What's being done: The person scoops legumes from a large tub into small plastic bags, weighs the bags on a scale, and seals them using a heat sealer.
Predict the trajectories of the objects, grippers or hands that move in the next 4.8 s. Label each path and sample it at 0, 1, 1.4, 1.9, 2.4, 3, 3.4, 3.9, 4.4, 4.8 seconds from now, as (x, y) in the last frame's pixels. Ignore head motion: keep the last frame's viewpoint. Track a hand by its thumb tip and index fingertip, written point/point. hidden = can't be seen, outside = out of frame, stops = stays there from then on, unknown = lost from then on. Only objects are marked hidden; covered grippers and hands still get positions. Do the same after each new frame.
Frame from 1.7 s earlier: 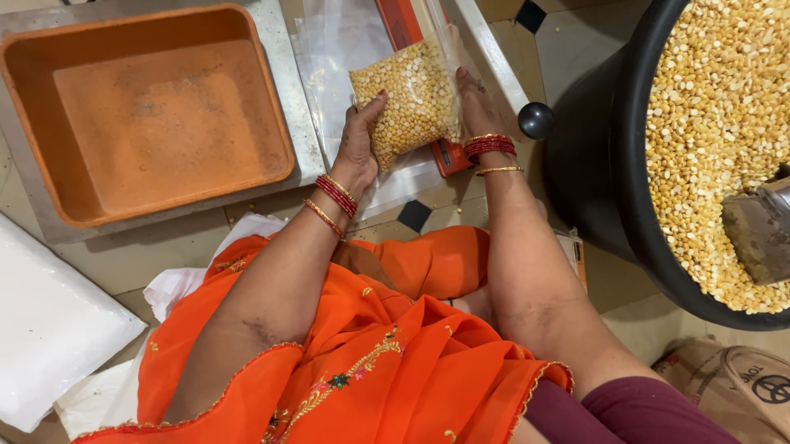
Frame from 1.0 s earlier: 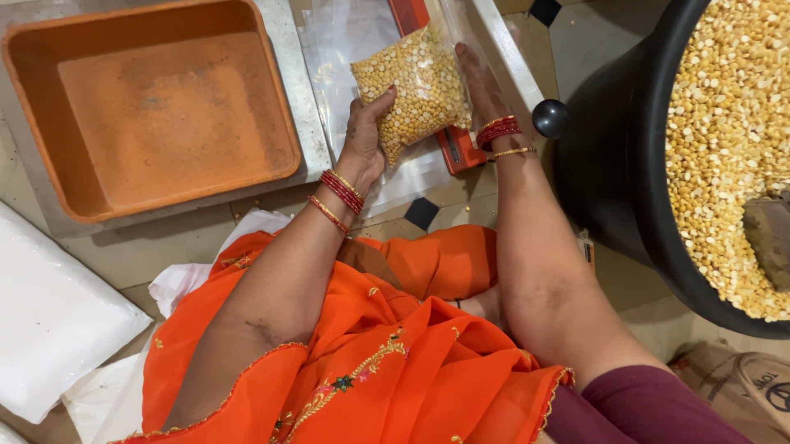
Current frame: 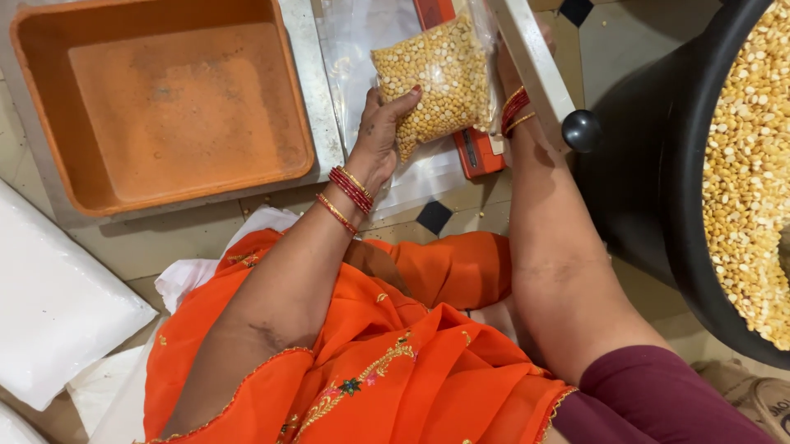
clear plastic bag of legumes: (434, 81) (431, 79) (431, 78) (433, 73) (440, 66) (440, 70) (441, 73) (438, 69) stops
heat sealer lever with black knob: (536, 64) (536, 64) (498, 39) (493, 45) (493, 42) (492, 44) (493, 46) (533, 32) stops
left hand: (415, 91)/(401, 81) (415, 87)/(401, 76) (416, 86)/(401, 75) (417, 76)/(403, 68) (417, 60)/(407, 51) (416, 62)/(406, 53) stops
right hand: (500, 39)/(491, 42) (568, 46)/(568, 31) (513, 75)/(525, 66) (522, 63)/(524, 80) (518, 65)/(521, 89) (519, 70)/(520, 95) (518, 72)/(517, 95) (630, 35)/(614, 31) (545, 67)/(523, 68) (492, 52)/(510, 56)

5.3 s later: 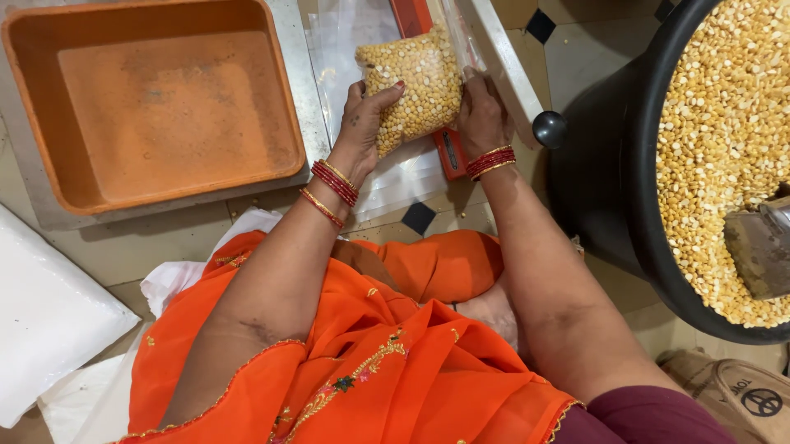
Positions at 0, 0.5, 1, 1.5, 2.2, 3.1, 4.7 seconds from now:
left hand: (399, 85)/(383, 79) (399, 88)/(383, 80) (400, 89)/(384, 82) (399, 89)/(383, 81) (404, 87)/(387, 80) (413, 144)/(381, 104) unknown
right hand: (466, 89)/(468, 67) (468, 94)/(468, 76) (469, 94)/(472, 95) (458, 112)/(457, 88) (456, 100)/(423, 111) (445, 137)/(429, 126) (439, 163)/(427, 169)

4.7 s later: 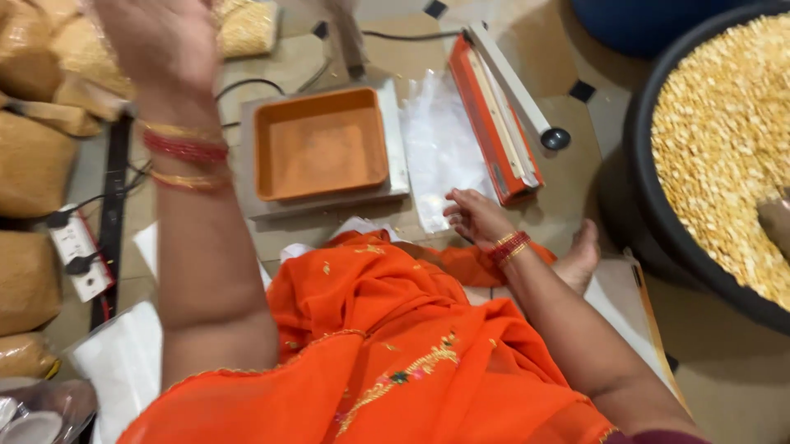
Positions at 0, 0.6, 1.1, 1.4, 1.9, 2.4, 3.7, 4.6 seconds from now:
clear plastic bag: hidden (420, 163) (420, 163) (417, 163) (412, 155) (421, 168) (410, 131) (390, 112)
right hand: (457, 192)/(451, 199) (435, 198)/(442, 193) (432, 211)/(435, 199) (432, 192)/(434, 193) (432, 146)/(429, 141) (436, 136)/(443, 132) (451, 122)/(453, 116) (431, 122)/(425, 109)

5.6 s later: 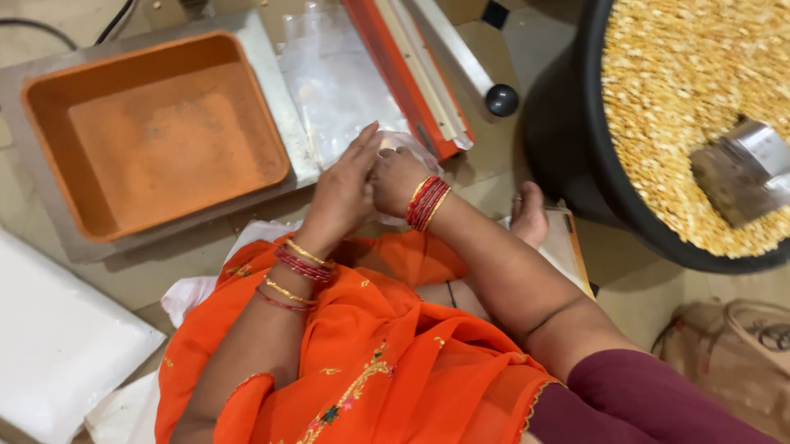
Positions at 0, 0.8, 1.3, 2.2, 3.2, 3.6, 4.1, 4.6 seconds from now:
clear plastic bag: (407, 158) (402, 168) (392, 159) (393, 170) (396, 179) (395, 178) (395, 182) (435, 166)
steel scoop mug: (743, 175) (743, 175) (743, 175) (726, 160) (732, 155) (733, 163) (765, 144) (659, 176)
left hand: (362, 183)/(382, 135) (370, 195)/(382, 145) (373, 187)/(376, 130) (365, 190)/(379, 142) (365, 194)/(381, 151) (364, 195)/(377, 151) (364, 197)/(376, 155) (394, 192)/(412, 143)
right hand: (375, 193)/(378, 184) (562, 271)/(571, 262) (626, 253)/(627, 203) (718, 118)/(752, 109) (707, 119)/(741, 130) (762, 126)/(778, 144) outside outside

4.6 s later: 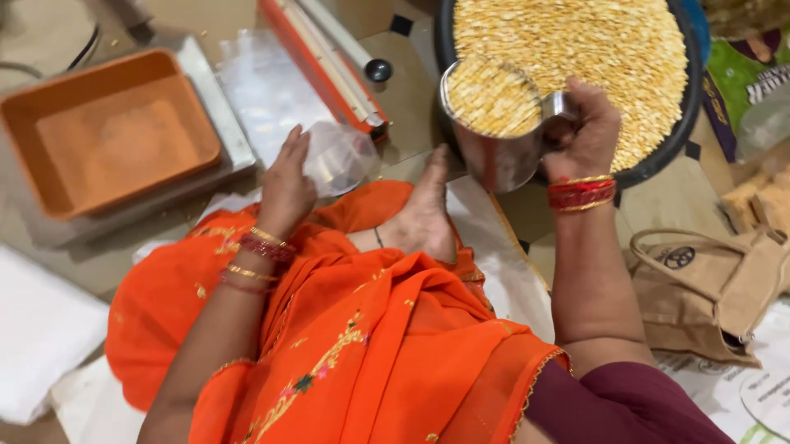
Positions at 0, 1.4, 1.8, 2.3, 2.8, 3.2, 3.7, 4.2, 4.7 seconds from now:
clear plastic bag: (336, 158) (234, 119) (170, 90) (180, 96) (162, 110) (157, 117) (184, 107) stops
steel scoop mug: (496, 123) (656, 64) (620, 110) (491, 40) (10, 41) outside (529, 42) (532, 68) (532, 68)
left hand: (299, 179)/(305, 135) (185, 66)/(117, 6) (170, 100)/(92, 67) (197, 116)/(122, 76) (200, 123)/(127, 80) (178, 108)/(125, 73) (73, 106)/(56, 95) (89, 102)/(82, 93) (96, 103)/(97, 94)
right hand: (580, 83)/(585, 102) (622, 52)/(636, 44) (649, 79)/(665, 72) (629, 24)/(640, 33) (147, 88)/(160, 61) (252, 13)/(270, 19) (608, 24)/(643, 21) (587, 16)/(592, 28) outside/(579, 13)

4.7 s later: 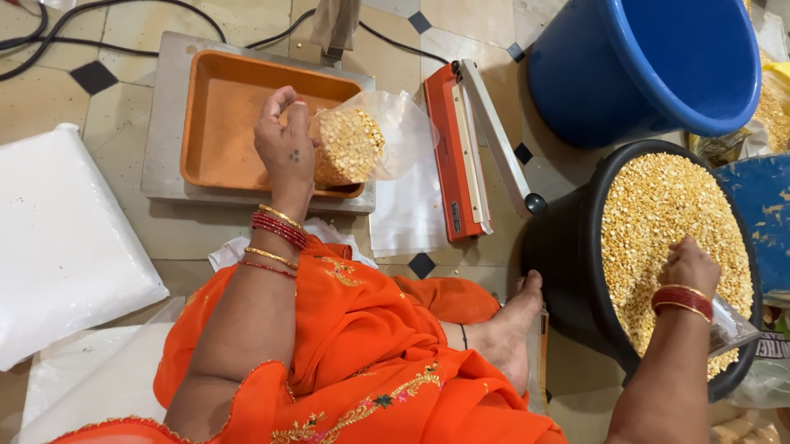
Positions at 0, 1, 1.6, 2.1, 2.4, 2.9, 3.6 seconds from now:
left hand: (298, 102)/(296, 90) (300, 101)/(304, 94) (298, 102)/(303, 96) (312, 104)/(307, 88) (328, 117)/(323, 104) (387, 194)/(363, 172) (383, 191)/(369, 190)
right hand: (688, 235)/(671, 248) (457, 121)/(452, 146) (433, 223)/(414, 217) (392, 234)/(379, 237) (371, 263)/(371, 250) (371, 257)/(370, 245) (368, 259)/(366, 246)

